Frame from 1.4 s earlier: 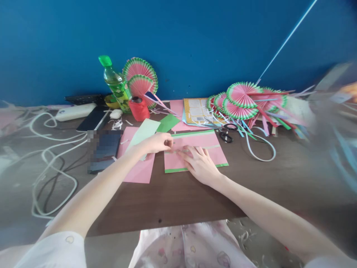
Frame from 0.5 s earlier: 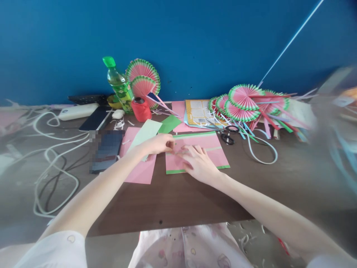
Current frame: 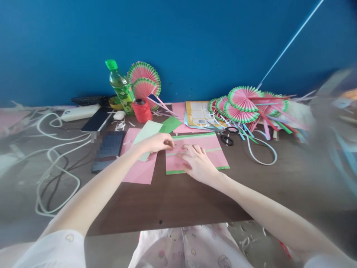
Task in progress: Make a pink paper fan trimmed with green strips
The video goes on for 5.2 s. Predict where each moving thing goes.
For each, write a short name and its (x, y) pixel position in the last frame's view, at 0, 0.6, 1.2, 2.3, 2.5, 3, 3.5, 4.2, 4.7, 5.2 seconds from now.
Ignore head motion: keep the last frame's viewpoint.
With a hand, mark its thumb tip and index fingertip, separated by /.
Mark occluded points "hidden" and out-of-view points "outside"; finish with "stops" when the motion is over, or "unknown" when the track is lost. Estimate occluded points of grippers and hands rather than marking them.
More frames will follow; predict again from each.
white tape roll: hidden (152, 138) hidden (149, 135) (152, 134) (158, 123) (177, 132) (173, 127) (174, 128) (172, 131)
pale green paper piece: (146, 137) (146, 137) (144, 145) (149, 124) (145, 136) (143, 137) (146, 133) stops
left hand: (172, 149)/(172, 149) (157, 131)/(161, 128) (157, 136)/(157, 136) (149, 129)/(152, 131) (154, 144)/(152, 142) (158, 124)/(155, 125) (181, 124)/(175, 130) (175, 134)/(177, 124) (175, 136)/(177, 127) (174, 142)/(179, 141)
right hand: (183, 163)/(177, 157) (181, 153)/(177, 158) (182, 148)/(178, 151) (186, 154)/(185, 152) (187, 155)/(187, 154) (184, 150)/(190, 147) (180, 138)/(186, 132) (183, 144)/(190, 143) (184, 157)/(189, 150) (183, 158)/(191, 151)

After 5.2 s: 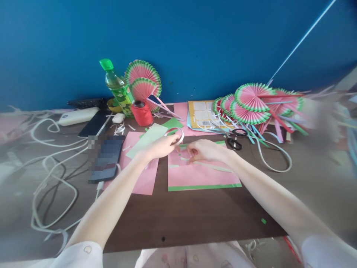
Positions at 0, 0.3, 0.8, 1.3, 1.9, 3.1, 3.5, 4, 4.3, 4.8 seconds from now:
white tape roll: (175, 136) (174, 136) (174, 137) (177, 133) (182, 130) (178, 130) (181, 129) (187, 134) stops
left hand: (177, 147)/(182, 146) (177, 148)/(183, 145) (177, 147)/(182, 145) (182, 142)/(185, 137) (190, 142)/(189, 124) (187, 134)/(192, 126) (187, 136)/(193, 126) (190, 132)/(196, 131) (193, 135)/(198, 128) (196, 134)/(199, 132)
right hand: (187, 165)/(195, 157) (187, 167)/(194, 158) (186, 167)/(194, 158) (190, 140)/(194, 143) (188, 137)/(188, 133) (188, 134)/(189, 136) (191, 133)/(192, 137) (192, 133)/(194, 138) stops

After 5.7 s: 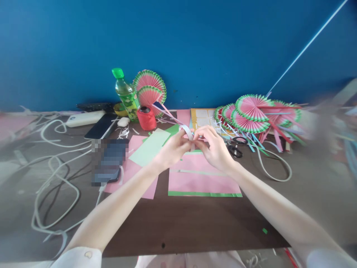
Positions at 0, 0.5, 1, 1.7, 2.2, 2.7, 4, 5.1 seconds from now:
white tape roll: (186, 136) (185, 138) (183, 136) (185, 138) (188, 138) (187, 139) (191, 139) (173, 134)
left hand: (195, 143)/(198, 139) (192, 138)/(195, 136) (191, 141)/(189, 135) (195, 143)/(194, 135) (195, 141)/(197, 137) (193, 142)/(195, 135) (191, 146)/(201, 142) (177, 142)/(179, 144)
right hand: (196, 139)/(195, 143) (195, 141)/(195, 146) (193, 142)/(193, 147) (195, 140)/(197, 139) (196, 142)/(204, 138) (194, 141)/(203, 136) (199, 135)/(207, 130) (200, 133)/(203, 134)

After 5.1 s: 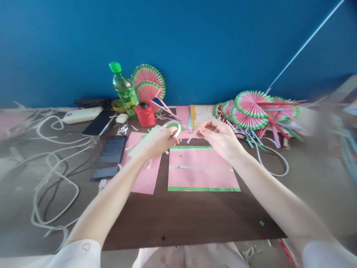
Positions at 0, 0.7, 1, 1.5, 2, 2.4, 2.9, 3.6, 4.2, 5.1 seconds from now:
white tape roll: (172, 130) (169, 136) (167, 138) (165, 142) stops
short strip of white tape: (193, 135) (187, 142) (186, 142) (184, 155) (181, 165) (181, 166) (181, 166) (181, 163) (184, 160) (184, 158)
left hand: (176, 138)/(178, 140) (180, 149)/(181, 155) (180, 144)/(178, 150) (171, 158)/(175, 163) (171, 165)/(173, 171) (171, 165)/(173, 172) (171, 165)/(173, 172) (173, 164)/(173, 167) (177, 163)/(175, 165) (187, 166)/(178, 161)
right hand: (200, 128)/(202, 129) (192, 143)/(197, 144) (192, 143)/(197, 144) (188, 156)/(195, 158) (188, 164)/(194, 166) (191, 166)/(192, 168) (192, 165)/(193, 168) (192, 164)/(192, 167) stops

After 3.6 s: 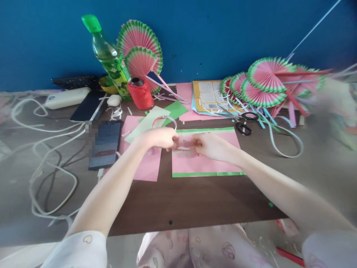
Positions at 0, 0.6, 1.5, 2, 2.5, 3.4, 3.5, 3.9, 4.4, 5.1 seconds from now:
short strip of white tape: (184, 148) (187, 145) (187, 142) stops
left hand: (175, 149)/(175, 152) (179, 148)/(177, 150) (191, 151)/(180, 146) (187, 150)/(181, 145) (191, 151)/(181, 145) (183, 153)/(181, 146) (180, 153)/(181, 146) (179, 152)/(181, 145) (183, 150)/(181, 145) (181, 152)/(181, 145)

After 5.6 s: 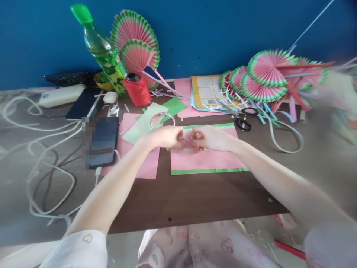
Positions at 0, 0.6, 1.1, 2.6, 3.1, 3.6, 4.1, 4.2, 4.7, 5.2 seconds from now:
short strip of white tape: (187, 138) (187, 138) (187, 137) (186, 143) (184, 147) (184, 146) (182, 147) stops
left hand: (184, 149)/(181, 142) (182, 148)/(181, 142) (178, 141)/(176, 143) (177, 146)/(174, 149) (173, 149)/(171, 152) (172, 146)/(174, 150) (175, 149)/(174, 153) (175, 150)/(174, 153) (175, 151)/(175, 155) (173, 151)/(172, 155)
right hand: (190, 144)/(195, 144) (192, 142)/(195, 143) (191, 138)/(198, 139) (193, 142)/(199, 145) (195, 146)/(199, 149) (187, 143)/(199, 149) (191, 146)/(197, 151) (191, 147)/(196, 152) stops

